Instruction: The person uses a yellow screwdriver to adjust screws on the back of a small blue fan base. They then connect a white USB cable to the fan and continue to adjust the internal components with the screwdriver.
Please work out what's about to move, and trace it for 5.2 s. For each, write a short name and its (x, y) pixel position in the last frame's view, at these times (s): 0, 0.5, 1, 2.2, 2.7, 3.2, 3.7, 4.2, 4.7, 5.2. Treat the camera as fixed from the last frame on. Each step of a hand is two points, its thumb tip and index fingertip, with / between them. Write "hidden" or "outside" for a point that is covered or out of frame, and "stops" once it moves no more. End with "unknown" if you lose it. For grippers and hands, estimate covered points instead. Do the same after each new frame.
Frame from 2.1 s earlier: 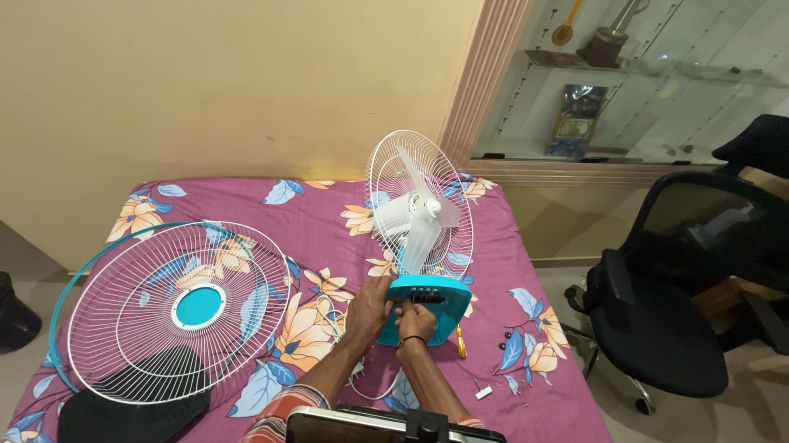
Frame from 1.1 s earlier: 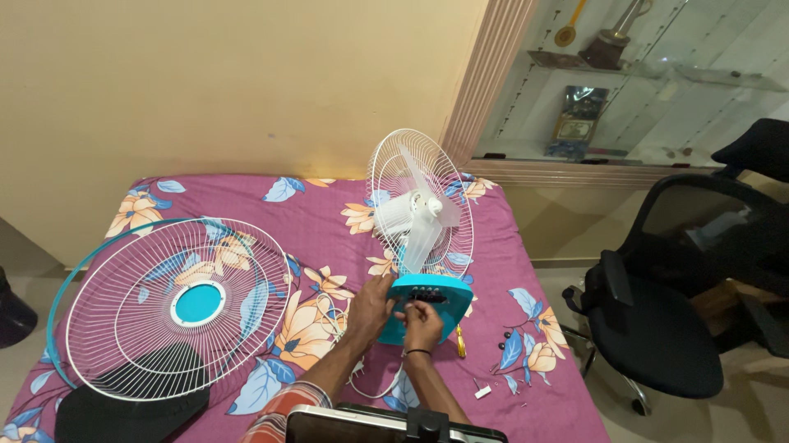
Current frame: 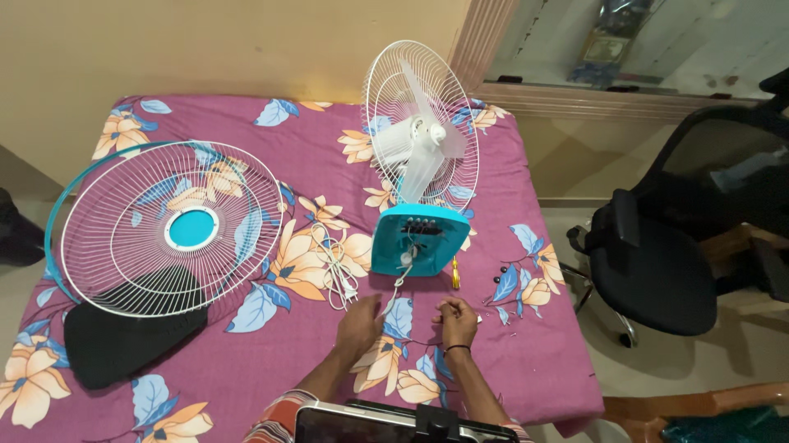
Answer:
left hand: (382, 318)/(377, 296) (378, 322)/(372, 299) (384, 293)/(373, 271) (389, 231)/(404, 203) (389, 234)/(402, 205) (392, 236)/(402, 206) (390, 234)/(389, 219) stops
right hand: (444, 304)/(443, 301) (414, 299)/(415, 295) (425, 296)/(424, 297) (399, 244)/(401, 242) (400, 241)/(401, 240) (401, 241)/(404, 240) (399, 240)/(399, 239) stops

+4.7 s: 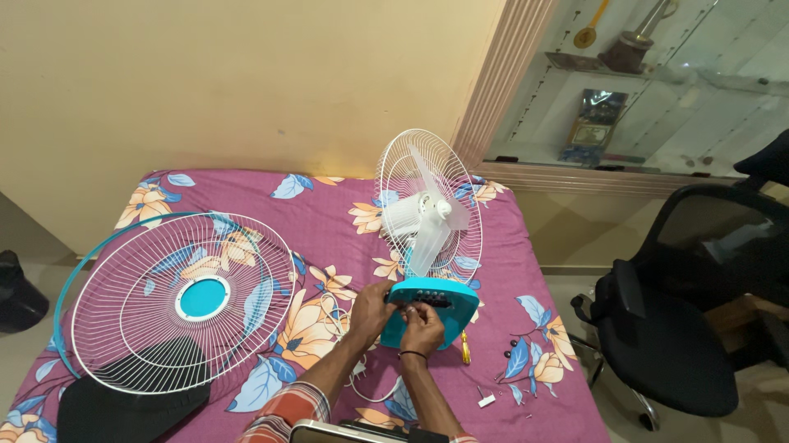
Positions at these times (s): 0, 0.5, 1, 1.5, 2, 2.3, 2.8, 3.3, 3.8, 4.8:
left hand: (399, 302)/(399, 289) (399, 303)/(400, 291) (402, 301)/(399, 293) (396, 304)/(397, 293) (391, 304)/(394, 292) (392, 303)/(395, 294) (392, 305)/(394, 294) (395, 308)/(385, 291) (415, 313)/(410, 305) (412, 310)/(412, 305)
right hand: (410, 307)/(410, 305) (410, 306)/(410, 304) (410, 309)/(413, 306) (412, 306)/(414, 305) (412, 306)/(415, 307) (410, 306)/(411, 306) (409, 307)/(410, 306) (418, 310)/(421, 307) (432, 306)/(434, 306) (422, 309)/(425, 304)

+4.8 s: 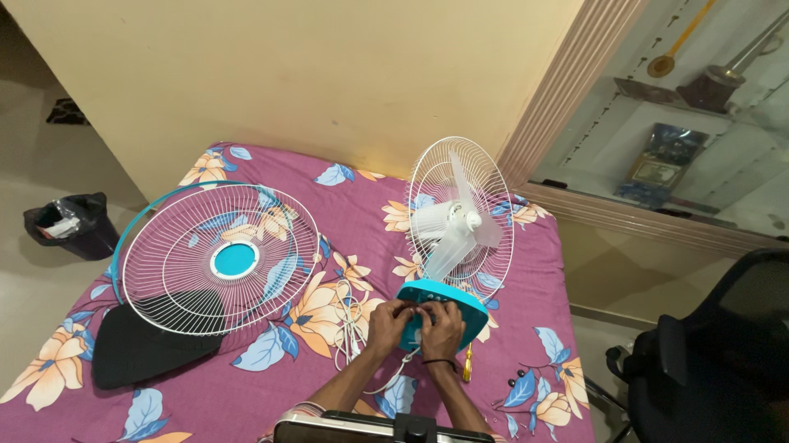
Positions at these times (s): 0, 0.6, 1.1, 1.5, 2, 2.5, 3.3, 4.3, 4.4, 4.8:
left hand: (410, 309)/(413, 305) (412, 310)/(415, 306) (415, 309)/(419, 303) (415, 308)/(418, 305) (400, 299)/(398, 263) (400, 301)/(419, 271) stops

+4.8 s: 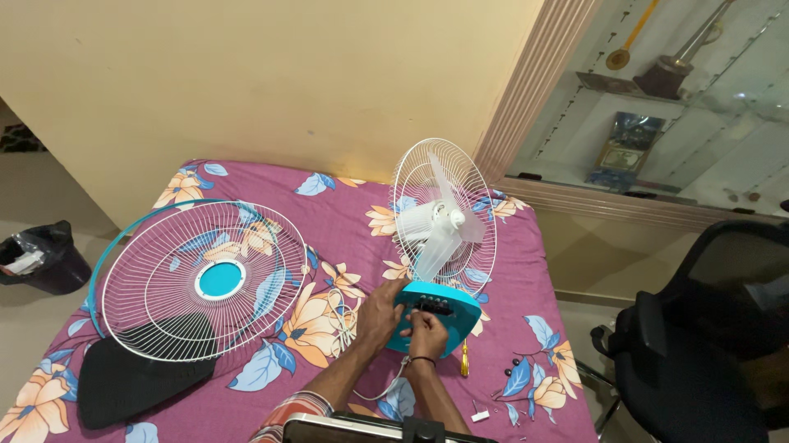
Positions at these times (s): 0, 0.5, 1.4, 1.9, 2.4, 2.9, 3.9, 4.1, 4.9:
left hand: (402, 307)/(406, 280) (400, 307)/(405, 279) (396, 303)/(407, 280) (395, 309)/(408, 280) (394, 309)/(408, 279) (392, 307)/(406, 278) (379, 308)/(394, 287) (346, 328)/(353, 311) (273, 365)/(275, 355)
right hand: (416, 311)/(412, 315) (412, 307)/(409, 309) (411, 304)/(411, 305) (409, 309)/(409, 311) (412, 304)/(408, 314) (412, 310)/(412, 314) (410, 316)/(411, 316) (409, 329)/(408, 330) (391, 349)/(387, 347)

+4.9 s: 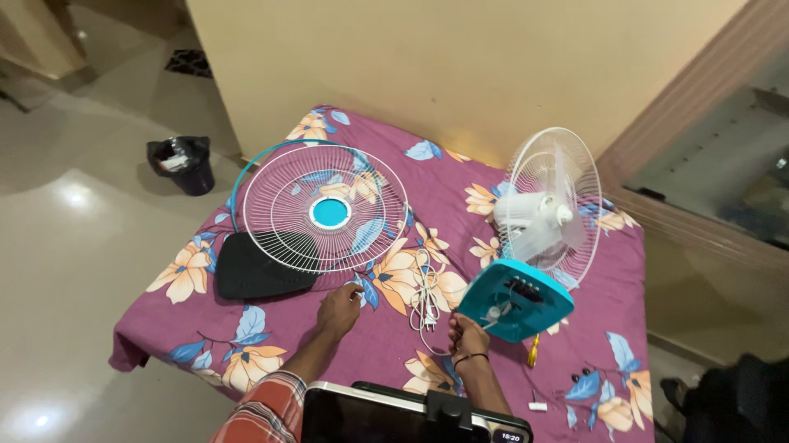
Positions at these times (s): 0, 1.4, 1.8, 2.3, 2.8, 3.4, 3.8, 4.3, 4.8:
yellow screwdriver: (535, 348) (535, 348) (535, 348) (535, 348) (535, 348) (539, 352) (549, 360) (586, 363) (554, 359)
left hand: (358, 299)/(359, 292) (487, 403)/(478, 365) (492, 400)/(473, 368) (458, 378)/(441, 361) (434, 366)/(424, 353) (421, 369)/(410, 358) (466, 335)/(457, 320) (543, 301)/(578, 262) (539, 307)/(561, 278)
right hand: (460, 319)/(457, 316) outside outside (570, 401)/(569, 404) (550, 372)/(547, 377) (539, 359)/(544, 357) (555, 364)/(547, 363) (572, 376)/(572, 369) (550, 363)/(554, 359)

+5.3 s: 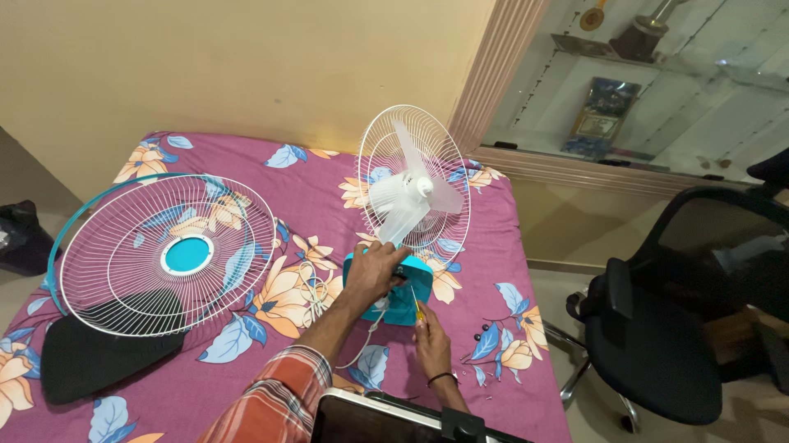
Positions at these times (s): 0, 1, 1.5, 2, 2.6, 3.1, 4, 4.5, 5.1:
yellow screwdriver: (418, 309) (410, 305) (408, 308) (407, 307) (400, 307) (410, 308) (406, 303) (405, 306) (411, 305)
right hand: (420, 320)/(421, 302) (410, 319)/(413, 301) (408, 319)/(411, 301) (408, 315)/(410, 302) (405, 313)/(395, 308) (414, 311)/(401, 305) (407, 312)/(410, 301) (408, 316)/(401, 305) (409, 312)/(413, 304)

